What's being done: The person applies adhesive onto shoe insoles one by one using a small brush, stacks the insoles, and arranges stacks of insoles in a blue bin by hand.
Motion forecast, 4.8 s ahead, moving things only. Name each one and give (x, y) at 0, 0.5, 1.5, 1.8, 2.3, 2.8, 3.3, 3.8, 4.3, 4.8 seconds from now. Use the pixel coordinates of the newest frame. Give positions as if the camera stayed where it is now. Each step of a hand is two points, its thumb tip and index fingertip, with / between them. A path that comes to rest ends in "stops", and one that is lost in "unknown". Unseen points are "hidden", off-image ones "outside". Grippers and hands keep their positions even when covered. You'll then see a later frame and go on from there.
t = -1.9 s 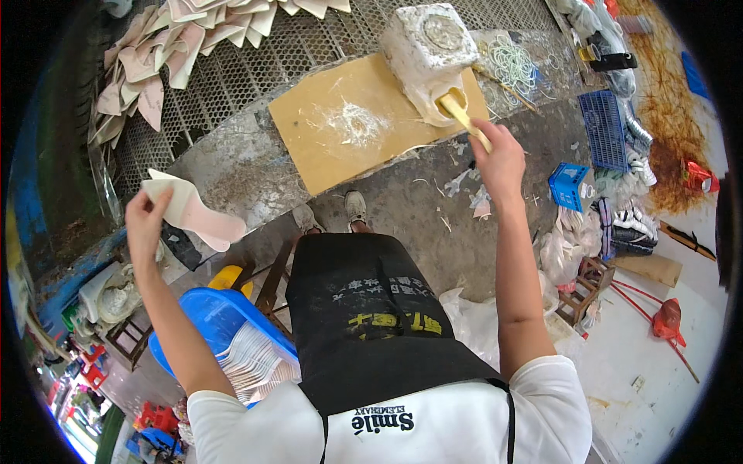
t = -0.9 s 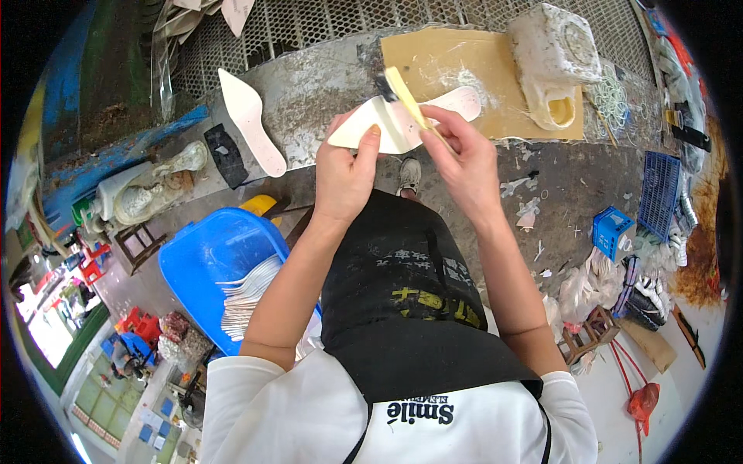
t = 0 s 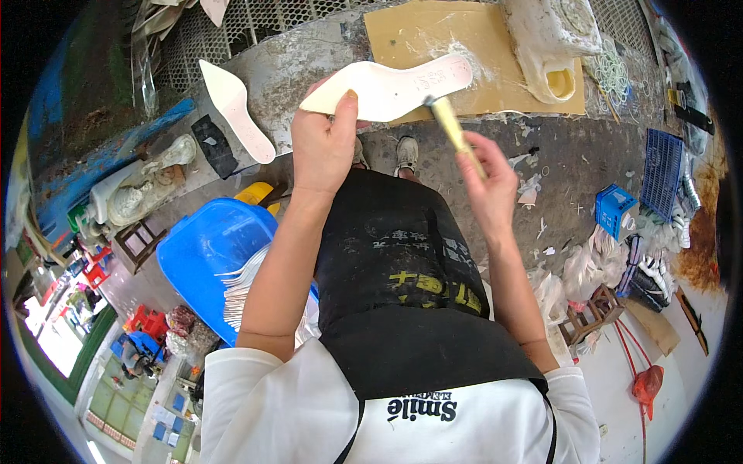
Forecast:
small yellow glue brush: (455, 135) (466, 80) (562, 107) (526, 110) (459, 66) (450, 79) (420, 154) (473, 109) (455, 76) (497, 85)
pink and cream insole: (389, 89) (381, 99) (377, 69) (369, 73) (372, 84) (362, 86) (390, 89) (387, 99) (374, 100) (384, 101)
left hand: (348, 93)/(354, 83) (335, 101)/(342, 89) (316, 78)/(322, 77) (314, 71)/(317, 61) (340, 83)/(340, 65) (323, 87)/(324, 70) (335, 115)/(338, 103) (331, 139)/(334, 127) (315, 130)/(317, 114) (323, 115)/(328, 97)
right hand: (457, 160)/(461, 141) (471, 106)/(475, 87) (574, 133)/(576, 121) (536, 140)/(535, 124) (483, 92)/(477, 66) (473, 105)/(473, 85) (443, 169)/(442, 144) (475, 132)/(482, 115) (475, 99)/(475, 81) (501, 108)/(504, 89)

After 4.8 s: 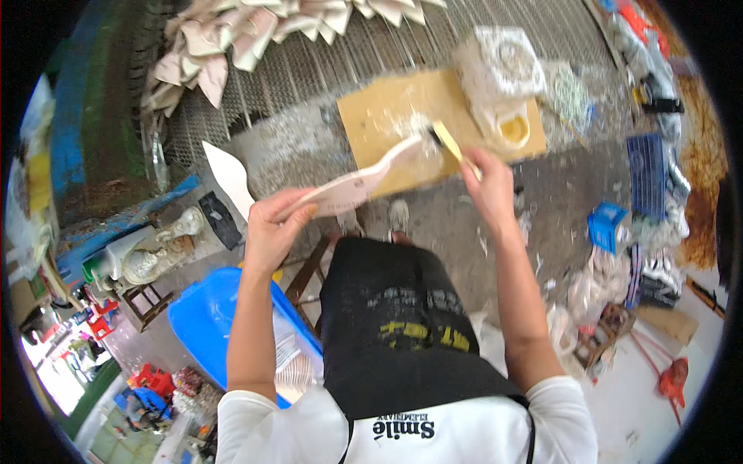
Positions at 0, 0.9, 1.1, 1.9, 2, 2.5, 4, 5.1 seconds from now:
small yellow glue brush: (454, 148) (431, 178) (529, 163) (382, 165) (363, 164) (436, 154) (515, 153) (409, 154)
pink and cream insole: (231, 179) (247, 192) (240, 189) (366, 178) (361, 179) (361, 183) (363, 183) (344, 177)
left hand: (307, 202)/(310, 187) (228, 161)/(205, 166) (213, 166)/(211, 170) (340, 191)/(338, 173) (342, 194)/(340, 175) (337, 198)/(334, 176) (329, 207)/(329, 179) (322, 182)/(321, 165)
right hand: (460, 169)/(461, 151) (452, 198)/(454, 183) (528, 182)/(534, 168) (398, 192)/(398, 170) (385, 189)/(384, 167) (438, 177)/(442, 158) (514, 171)/(517, 157) (428, 172)/(422, 149)

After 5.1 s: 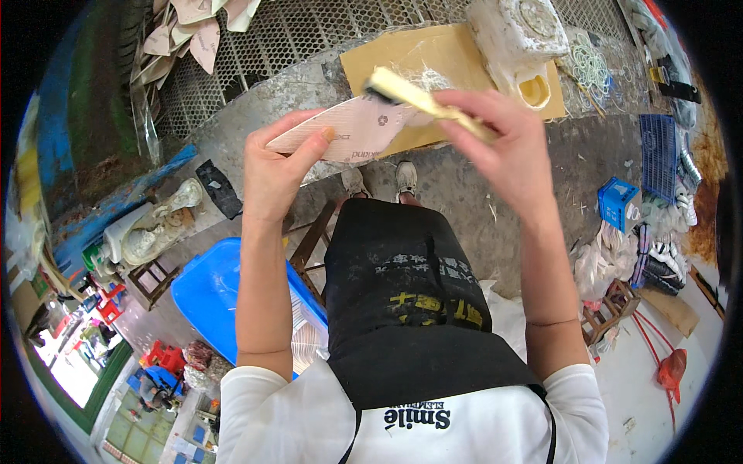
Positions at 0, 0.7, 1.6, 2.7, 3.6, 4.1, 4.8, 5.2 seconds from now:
small yellow glue brush: (427, 103) (468, 110) (449, 136) (479, 134) (559, 106) (554, 109) stops
pink and cream insole: (352, 129) (353, 122) (366, 136) (358, 47) hidden hidden hidden hidden
stack of nested insoles: hidden hidden hidden hidden (271, 312) (271, 312) (270, 300) (223, 312)
left hand: (327, 135)/(325, 116) (306, 139)/(305, 124) (322, 184)/(323, 172) (316, 65)/(325, 42) (311, 245)/(311, 235) (297, 348)/(288, 347) (271, 323)/(269, 334) (254, 339)/(224, 349)
right hand: (450, 124)/(443, 98) (471, 134)/(473, 116) (452, 157)/(457, 138) (490, 158)/(493, 141) (561, 117)/(571, 102) (308, 307)/(298, 303) (247, 299)/(254, 288) (211, 312)/(219, 304)

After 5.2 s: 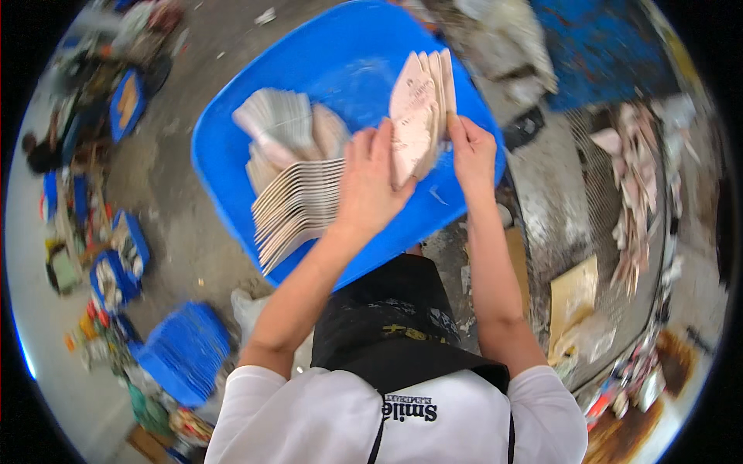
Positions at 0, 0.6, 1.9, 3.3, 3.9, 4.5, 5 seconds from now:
small yellow glue brush: (553, 359) (553, 359) (553, 359) (553, 349) (543, 347) (554, 364) (546, 356)
stack of nested insoles: (418, 118) (565, 214) (569, 210) (577, 210) stops
left hand: (408, 180)/(384, 122) (578, 215)/(589, 188) (577, 226)/(589, 191) (568, 176)/(572, 164) (523, 239)/(523, 231) (517, 231)/(517, 225) (581, 226)/(585, 218)
right hand: (448, 117)/(443, 125) (590, 229)/(579, 227) (565, 221)/(574, 215) (554, 366)/(555, 364) (551, 374)/(553, 373) (552, 371)/(552, 364) (547, 360)/(546, 355)

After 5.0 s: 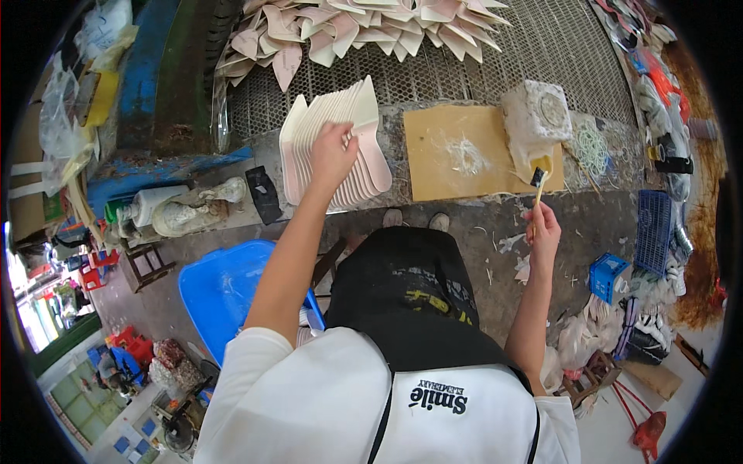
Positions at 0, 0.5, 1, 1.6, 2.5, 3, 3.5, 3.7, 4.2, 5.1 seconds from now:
small yellow glue brush: (539, 194) (551, 196) (553, 192) (438, 164) (437, 172) (434, 215) (476, 172) (420, 177) (475, 179) (551, 198)
pink and cream insole: hidden hidden (342, 132) (413, 169) (412, 172) (412, 170) (405, 171) (403, 170) (405, 168) (407, 150)
left hand: (355, 140)/(350, 128) (369, 107)/(360, 94) (311, 115)/(317, 109) (384, 172)/(388, 161) (389, 176)/(391, 162) (385, 168)/(392, 156) (371, 168)/(378, 155) (372, 168)/(379, 156) (373, 166)/(378, 154) (365, 145)/(366, 141)
right hand: (536, 206)/(532, 201) (544, 213)/(548, 206) (547, 208)/(554, 202) (447, 187)/(450, 170) (445, 188)/(451, 170) (441, 227)/(446, 211) (476, 189)/(481, 174) (443, 188)/(444, 173) (469, 197)/(476, 182) (543, 209)/(551, 201)

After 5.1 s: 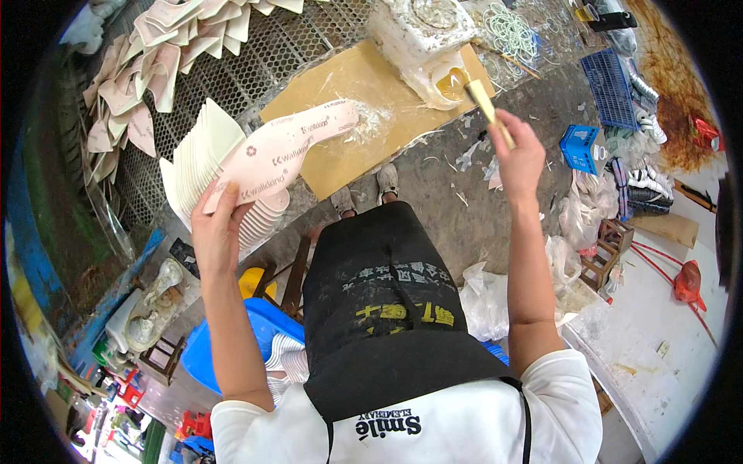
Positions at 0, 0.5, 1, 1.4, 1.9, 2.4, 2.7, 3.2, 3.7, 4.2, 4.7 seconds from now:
small yellow glue brush: (489, 111) (385, 113) (307, 135) (342, 133) (343, 217) (381, 159) (387, 145) (382, 123) (391, 133) (395, 147) (377, 147)
pink and cream insole: (279, 151) (277, 158) (265, 176) (267, 175) (294, 171) (301, 177) (300, 177) (297, 192) (304, 168) (246, 51) hidden
left hand: (226, 180)/(232, 169) (236, 172)/(236, 153) (242, 186)/(240, 164) (230, 192)/(230, 173) (257, 210)/(259, 193) (267, 230)/(265, 212) (261, 228)/(262, 213) (263, 228)/(263, 210) (265, 222)/(268, 208) (229, 75)/(232, 54) (242, 133)/(224, 120)
right hand: (483, 131)/(489, 117) (402, 143)/(402, 127) (337, 153)/(331, 129) (364, 151)/(361, 134) (363, 225)/(359, 202) (389, 180)/(391, 163) (391, 165)/(392, 148) (392, 144)/(390, 125) (395, 160)/(398, 143) (408, 168)/(409, 151) (388, 168)/(389, 156)

